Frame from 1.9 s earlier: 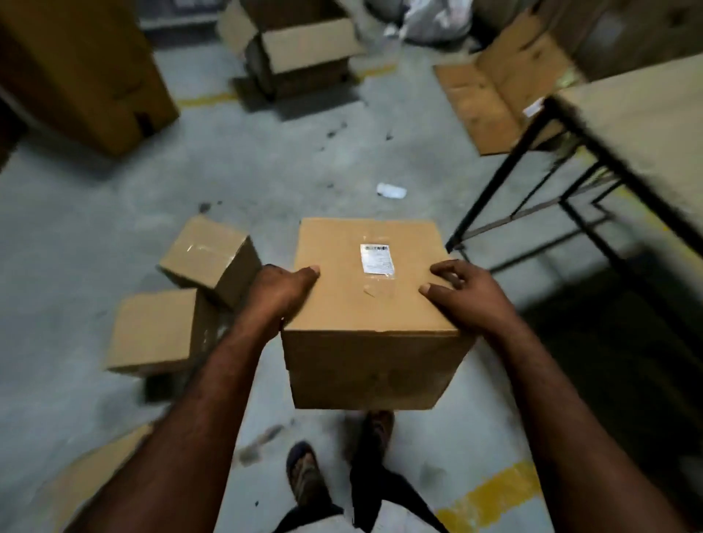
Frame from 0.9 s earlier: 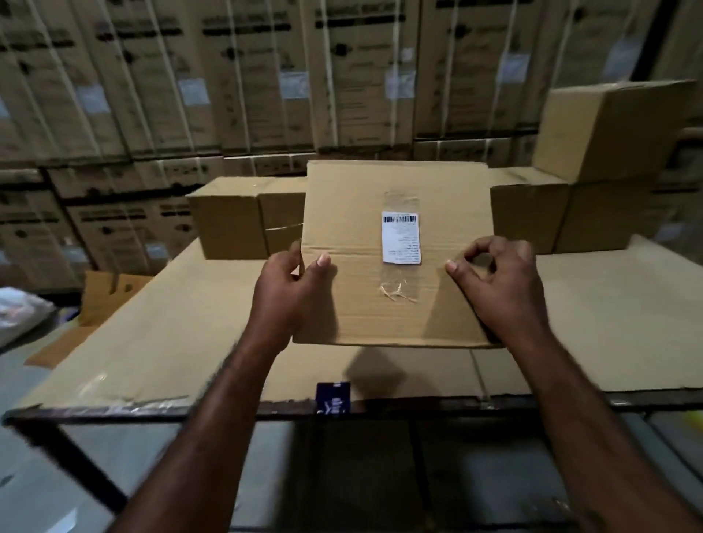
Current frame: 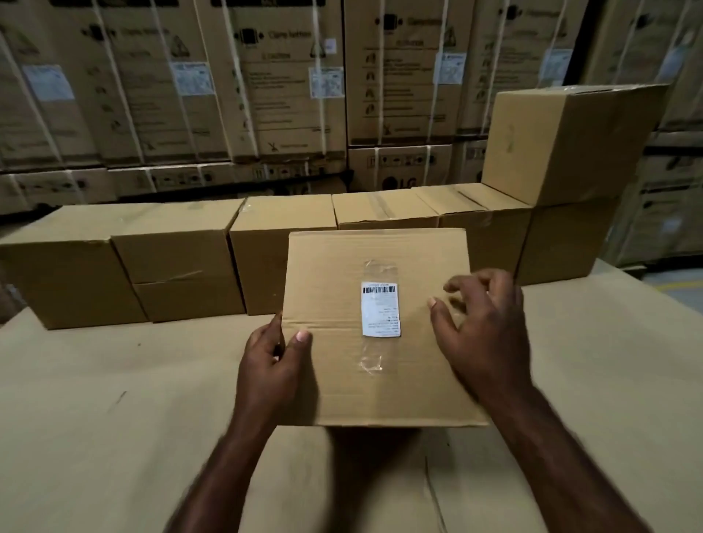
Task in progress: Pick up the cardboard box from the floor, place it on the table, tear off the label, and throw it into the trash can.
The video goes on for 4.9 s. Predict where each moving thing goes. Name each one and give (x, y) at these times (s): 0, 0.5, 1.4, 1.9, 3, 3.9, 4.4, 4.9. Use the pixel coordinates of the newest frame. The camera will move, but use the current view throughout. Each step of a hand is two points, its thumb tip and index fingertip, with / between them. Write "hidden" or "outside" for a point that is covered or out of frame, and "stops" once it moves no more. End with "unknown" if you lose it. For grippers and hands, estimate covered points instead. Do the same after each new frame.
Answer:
white barcode label with clear tape: (380, 309) (381, 301) (381, 301) (381, 301) (382, 295) (377, 272) (346, 171) (375, 204)
left hand: (300, 328)/(292, 310) (350, 265)/(341, 249) (366, 253)/(360, 254) (363, 251)/(362, 250) (378, 271)/(368, 242) (368, 243)/(368, 243) (363, 192)/(367, 187) (365, 203)/(366, 199)
right hand: (434, 301)/(447, 290) (415, 256)/(412, 231) (411, 253)/(412, 229) (397, 256)/(395, 234) (378, 305)/(391, 260) (388, 311)/(389, 307) (377, 313)/(377, 306) (332, 323)/(366, 272)

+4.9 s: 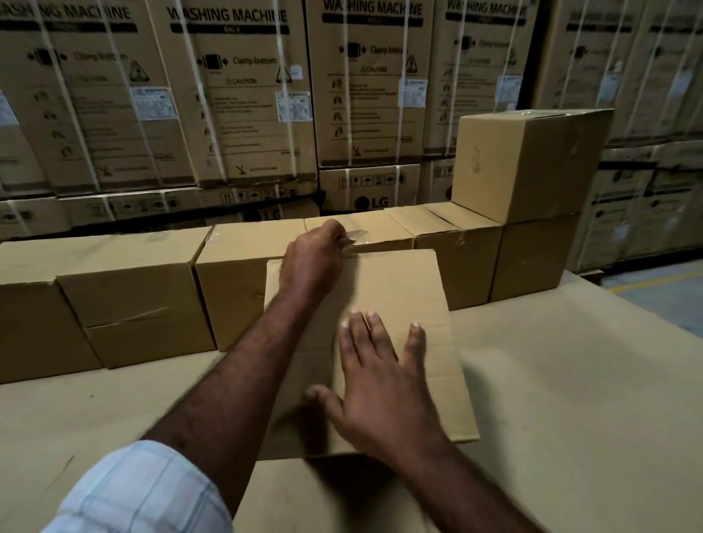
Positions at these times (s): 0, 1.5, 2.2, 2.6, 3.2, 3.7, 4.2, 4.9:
brown cardboard box: (362, 354) (362, 354) (364, 356) (451, 291) (525, 146) (477, 163) (464, 170) (468, 173)
white barcode label with clear tape: (351, 236) (352, 243) (254, 277) (335, 203) (465, 56) (418, 125) (409, 138) (412, 148)
left hand: (341, 236)/(341, 231) (335, 239)/(336, 237) (256, 286)/(257, 288) (348, 209)/(343, 221) (469, 67)/(452, 64) (423, 137)/(421, 126) (413, 145)/(413, 136) (417, 152)/(414, 146)
right hand: (311, 374)/(345, 311) (377, 355)/(387, 311) (412, 328)/(423, 295) (530, 249)/(530, 219) (583, 154)/(610, 101) (521, 173)/(532, 148) (499, 177)/(504, 158) (493, 187)/(499, 168)

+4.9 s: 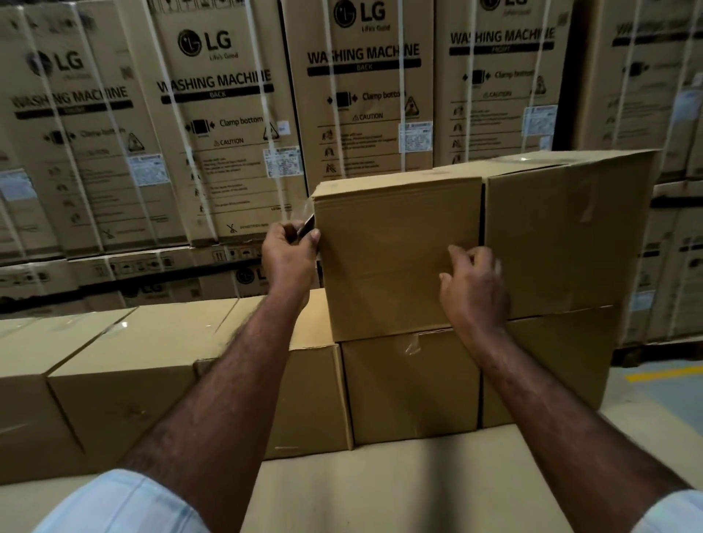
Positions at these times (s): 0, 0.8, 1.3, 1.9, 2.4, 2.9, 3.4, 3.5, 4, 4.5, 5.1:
brown cardboard box: (401, 255) (383, 299) stops
white barcode label with clear tape: (306, 225) (287, 360) outside hidden hidden hidden hidden hidden hidden hidden hidden
left hand: (314, 231)/(305, 223) (254, 323)/(261, 327) outside unknown
right hand: (446, 273)/(456, 244) (318, 447)/(317, 412) outside unknown

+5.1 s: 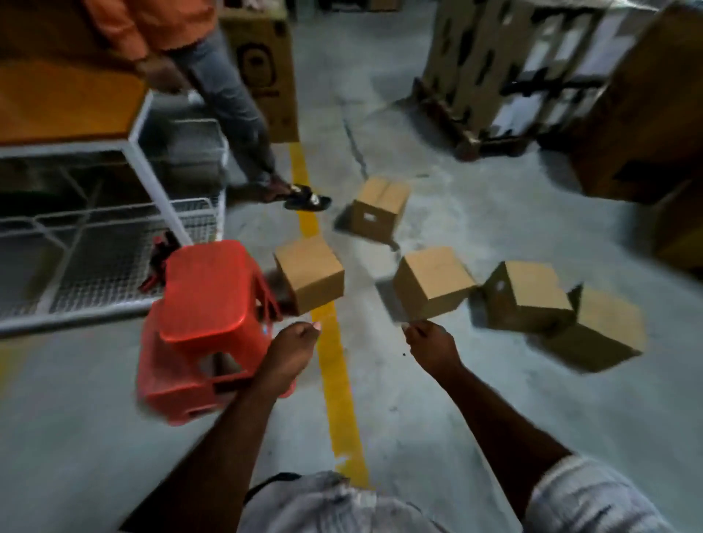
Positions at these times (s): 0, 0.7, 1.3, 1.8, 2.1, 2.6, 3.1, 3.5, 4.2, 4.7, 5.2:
brown cardboard box: (310, 274) (310, 274) (310, 274) (315, 271) (329, 245) (304, 180) (210, 241) outside hidden hidden hidden
left hand: (319, 322)/(315, 340) (334, 232)/(330, 246) unknown
right hand: (405, 326)/(409, 347) (387, 235)/(392, 242) (337, 233)/(341, 235) (329, 255)/(331, 246) (330, 206)/(331, 203) (298, 120)/(291, 116) (238, 146)/(213, 142) (178, 365)/(123, 387) unknown

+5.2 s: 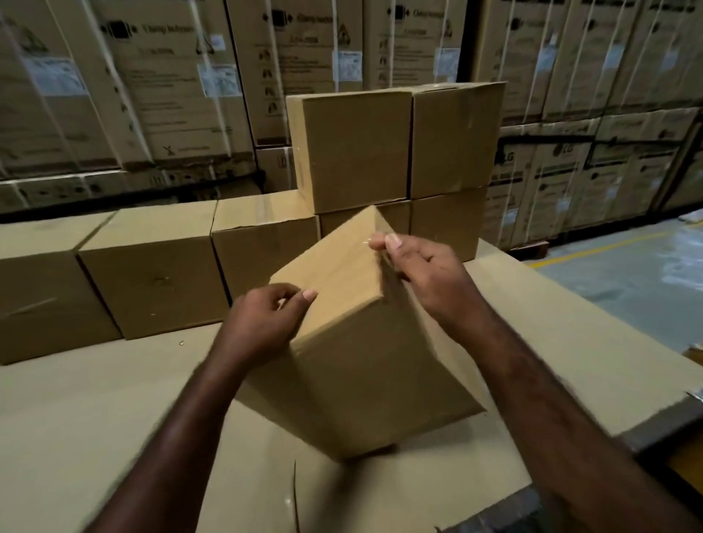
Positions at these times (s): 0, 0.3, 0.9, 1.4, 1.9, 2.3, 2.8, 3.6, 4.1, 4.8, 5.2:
brown cardboard box: (357, 335) (345, 328) (312, 327) (300, 363) (242, 353) (173, 370) (213, 377) (215, 334) stops
white barcode label with clear tape: hidden hidden hidden hidden hidden (288, 356) (186, 397) (173, 340) stops
left hand: (312, 286)/(303, 290) (292, 253)/(292, 275) (212, 283)/(218, 306) (120, 289)/(158, 312) (106, 282)/(104, 274) (34, 286)/(39, 279) (48, 306)/(79, 322) (110, 272)/(121, 261) (107, 266)/(117, 255) (166, 290)/(157, 297) (155, 277)/(151, 283)
right hand: (387, 239)/(368, 242) (391, 266)/(384, 257) (379, 290)/(377, 273) (311, 279)/(305, 230) (241, 267)/(227, 227) (220, 252)/(207, 217) (193, 225)/(220, 215) (185, 312)/(183, 293) (182, 291)/(181, 288) (173, 277)/(177, 278) (184, 301)/(183, 246)

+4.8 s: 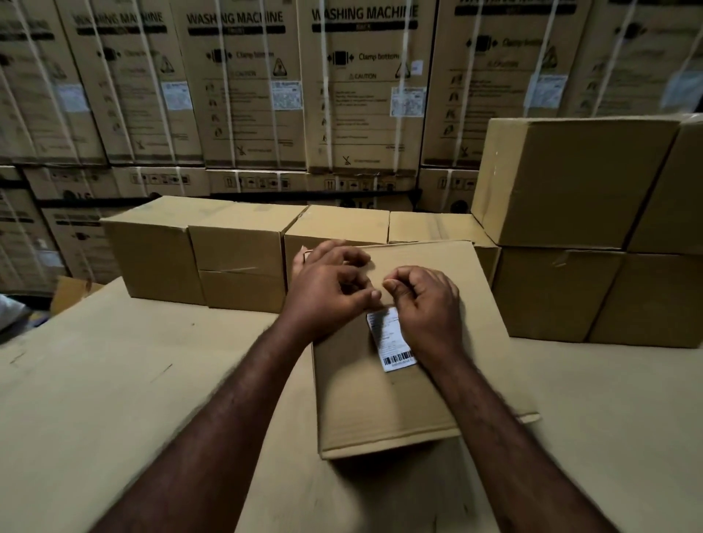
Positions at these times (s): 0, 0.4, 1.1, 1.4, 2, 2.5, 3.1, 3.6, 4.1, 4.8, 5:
brown cardboard box: (415, 349) (415, 349) (415, 349) (415, 349) (415, 349) (415, 349) (415, 349) (415, 349) (400, 358) (465, 241) (491, 181)
white barcode label with clear tape: (391, 339) (391, 339) (396, 322) (397, 322) (397, 320) (364, 219) (357, 223) (353, 221) (347, 215) outside outside
left hand: (379, 290)/(370, 295) (378, 276)/(373, 281) (386, 309)/(374, 299) (391, 302)/(383, 297) (392, 294)/(384, 289) (347, 217)/(348, 204) (334, 222)/(343, 209) (335, 219)/(337, 206) (328, 219)/(330, 216) (363, 35)/(363, 33) (380, 8)/outside
right hand: (389, 279)/(388, 281) (393, 305)/(403, 251) (398, 288)/(412, 243) (416, 272)/(439, 234) (414, 346)/(428, 301) (407, 371)/(404, 346) (350, 392)/(379, 334) (332, 336)/(356, 285) (433, 386)/(449, 357) (514, 263)/(577, 224) (527, 217)/(591, 182)

